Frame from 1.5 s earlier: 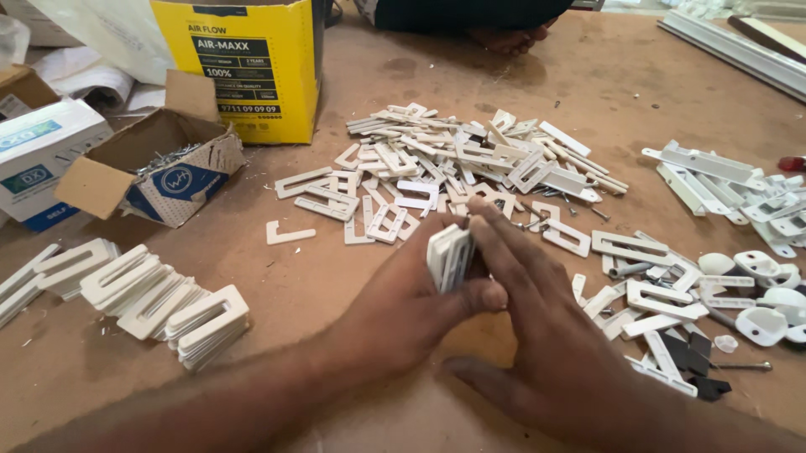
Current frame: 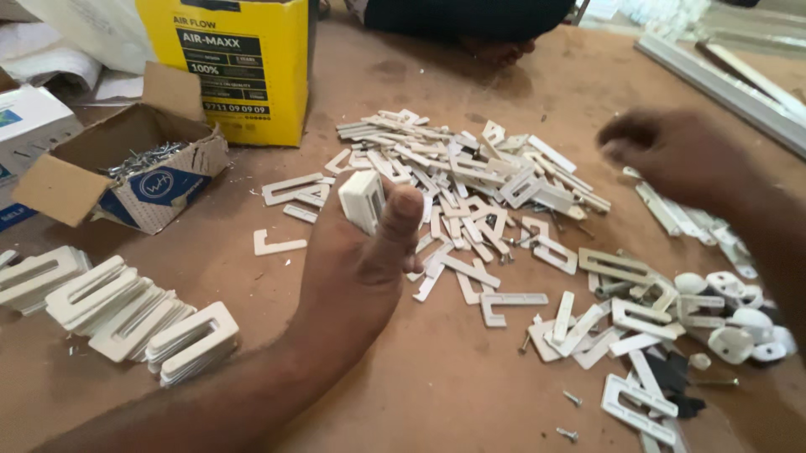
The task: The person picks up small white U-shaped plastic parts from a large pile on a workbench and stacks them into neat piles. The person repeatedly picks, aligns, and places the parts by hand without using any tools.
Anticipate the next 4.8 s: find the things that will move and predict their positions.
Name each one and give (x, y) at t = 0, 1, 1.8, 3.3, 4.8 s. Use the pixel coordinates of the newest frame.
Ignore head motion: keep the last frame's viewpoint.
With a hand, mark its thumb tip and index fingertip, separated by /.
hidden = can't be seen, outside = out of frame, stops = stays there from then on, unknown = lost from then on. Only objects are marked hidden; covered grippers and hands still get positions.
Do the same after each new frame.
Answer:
stack of white U-shaped plastic parts: (363, 201) (353, 190) (366, 208) (509, 313) hidden
white U-shaped plastic part: hidden (592, 170) (541, 231) hidden hidden
left hand: (412, 196)/(404, 213) (402, 169)/(389, 201) (421, 198)/(398, 233) (542, 386)/(513, 313) unknown
right hand: (606, 149)/(605, 134) (614, 178)/(610, 176) (530, 250)/(524, 230) (530, 351)/(541, 300) (397, 227)/(392, 194)

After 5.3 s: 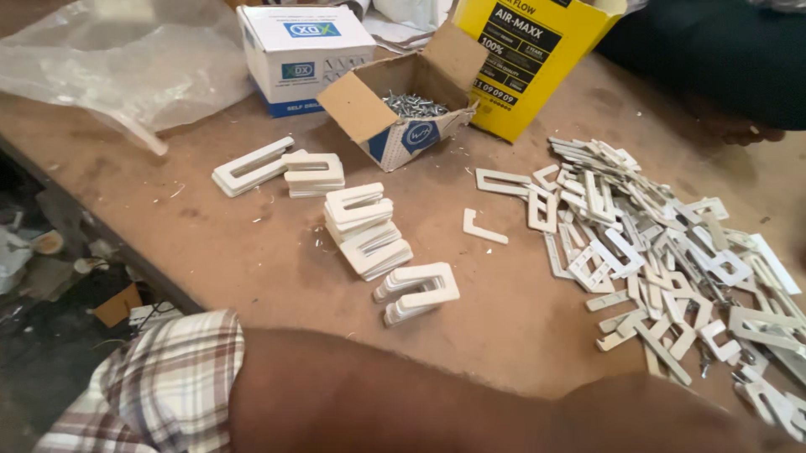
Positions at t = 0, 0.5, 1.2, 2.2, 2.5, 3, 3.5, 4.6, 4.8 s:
stack of white U-shaped plastic parts: hidden hidden (681, 379) outside outside (666, 296) (660, 356) (642, 348) (668, 338)
long cream U-shaped plastic part: (502, 182) (530, 188) outside hidden hidden hidden hidden hidden hidden
thin white U-shaped plastic part: hidden hidden hidden (588, 196) (639, 190) (687, 429) outside (652, 448) (652, 448)
white slotted plastic part: hidden hidden hidden hidden hidden hidden hidden outside (717, 405)
right hand: (664, 207)/(652, 175) (531, 199)/(526, 178) outside/(768, 423) (582, 219)/(580, 176) (644, 200)/(644, 184) outside/(706, 408) outside outside/(689, 449) (724, 439)/(694, 413)

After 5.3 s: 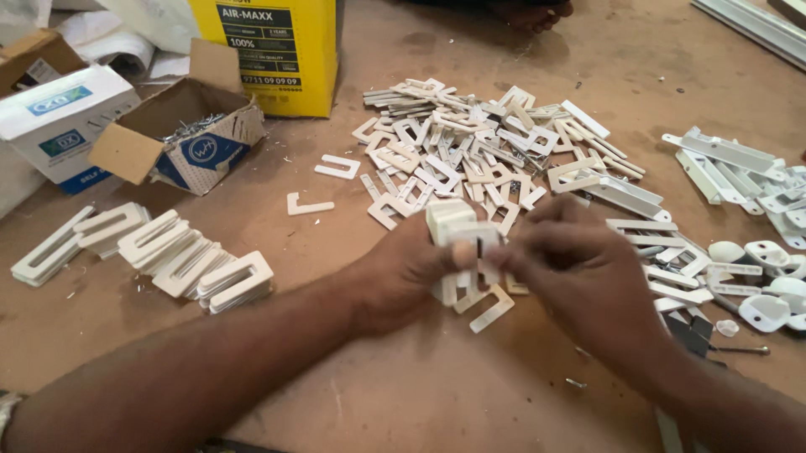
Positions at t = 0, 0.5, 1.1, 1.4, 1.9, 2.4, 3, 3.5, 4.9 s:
stack of white U-shaped plastic parts: (453, 239) (428, 208) (474, 266) (420, 200) (384, 153) (371, 134) (369, 119) (404, 152) (486, 281)
grey-white U-shaped plastic part: hidden hidden (525, 277) (525, 277) (541, 238) (542, 217) (503, 246) (498, 286) (498, 286)
left hand: (470, 250)/(494, 237) (469, 206)/(465, 211) (500, 303)/(486, 263) (451, 199)/(449, 222) (407, 163)/(429, 165) (393, 138)/(422, 158) (400, 123)/(421, 129) (425, 142)/(450, 177) (505, 353)/(509, 275)
right hand: (506, 255)/(513, 258) (490, 368)/(471, 340) (548, 260)/(541, 246) (529, 273)/(524, 259) (555, 256)/(556, 235) (547, 228)/(555, 217) (523, 254)/(529, 238) (474, 225)/(472, 207) (521, 297)/(508, 258)

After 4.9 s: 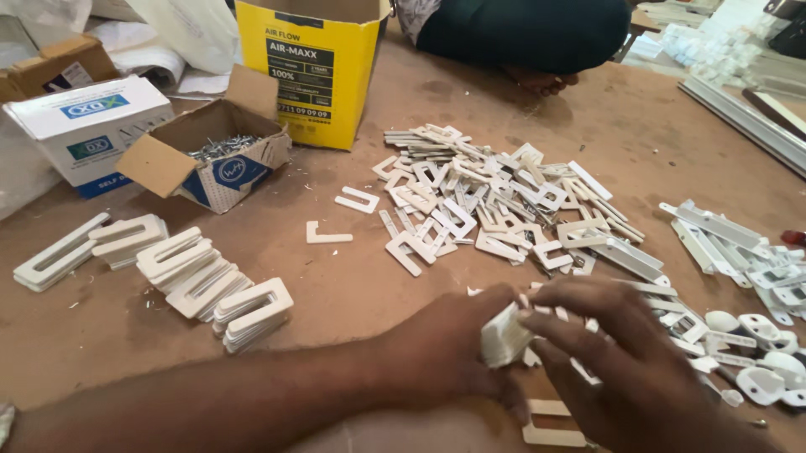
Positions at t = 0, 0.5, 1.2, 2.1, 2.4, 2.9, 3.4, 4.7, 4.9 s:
stack of white U-shaped plastic parts: (506, 335) (553, 405) (526, 332) (447, 248) (465, 270) (466, 246) (480, 281) (530, 349) (540, 337)
wide white U-shaped plastic part: (550, 427) (550, 427) (550, 427) (550, 427) (550, 427) (550, 427) (561, 395) hidden hidden
cream U-shaped plastic part: hidden hidden (503, 179) (610, 237) (530, 283) hidden hidden hidden hidden
left hand: (523, 412)/(526, 331) (533, 427)/(562, 378) (512, 327)/(522, 302) (498, 291)/(475, 264) (509, 323)/(506, 278) (507, 282)/(488, 237) (512, 329)/(503, 282) (513, 384)/(525, 306) (531, 408)/(520, 297)
right hand: (540, 354)/(534, 316) (533, 218)/(537, 193) (526, 176)/(513, 167) (626, 264)/(621, 247) (570, 315)/(566, 295) (525, 373)/(516, 325) (542, 339)/(539, 294) (534, 384)/(537, 321) (537, 367)/(547, 317)

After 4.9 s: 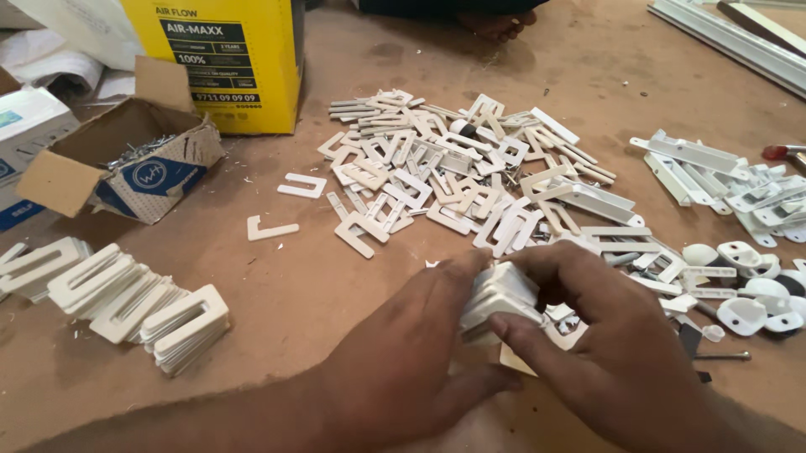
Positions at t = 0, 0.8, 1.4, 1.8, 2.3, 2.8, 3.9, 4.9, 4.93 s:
stack of white U-shaped plastic parts: (500, 302) (483, 326) (484, 335) (473, 331) (471, 323) (487, 320) (483, 314) (460, 342) (460, 342)
left hand: (496, 377)/(474, 262) (496, 393)/(519, 353) (493, 387)/(511, 337) (477, 386)/(496, 330) (472, 364)/(470, 314) (492, 353)/(468, 313) (493, 368)/(452, 307) (480, 389)/(443, 327) (481, 389)/(444, 326)
right hand: (500, 333)/(508, 279) (497, 380)/(476, 274) (476, 377)/(471, 304) (471, 360)/(457, 299) (469, 357)/(455, 296) (495, 339)/(477, 284) (511, 324)/(474, 270) (510, 360)/(448, 299) (511, 363)/(448, 299)

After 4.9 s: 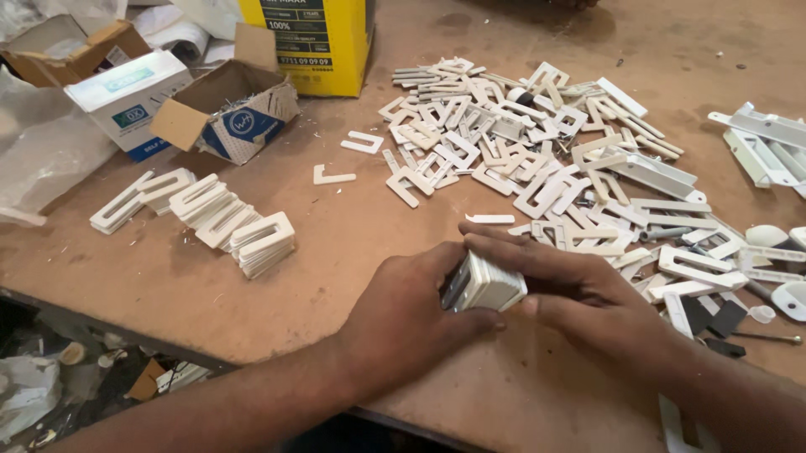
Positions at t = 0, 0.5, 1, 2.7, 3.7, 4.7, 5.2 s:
stack of white U-shaped plastic parts: (484, 283) (479, 281) (223, 184) (157, 234) (142, 241) stops
left hand: (497, 325)/(471, 269) (492, 321)/(472, 268) (226, 231)/(216, 200) (175, 264)/(152, 227) (440, 74)/(445, 72) (497, 112)/(498, 82) (533, 112)/(534, 102)
right hand: (529, 307)/(477, 243) (521, 298)/(477, 238) (555, 213)/(541, 201) (515, 299)/(503, 239) (490, 337)/(481, 288) (477, 340)/(467, 294) (476, 337)/(470, 297)

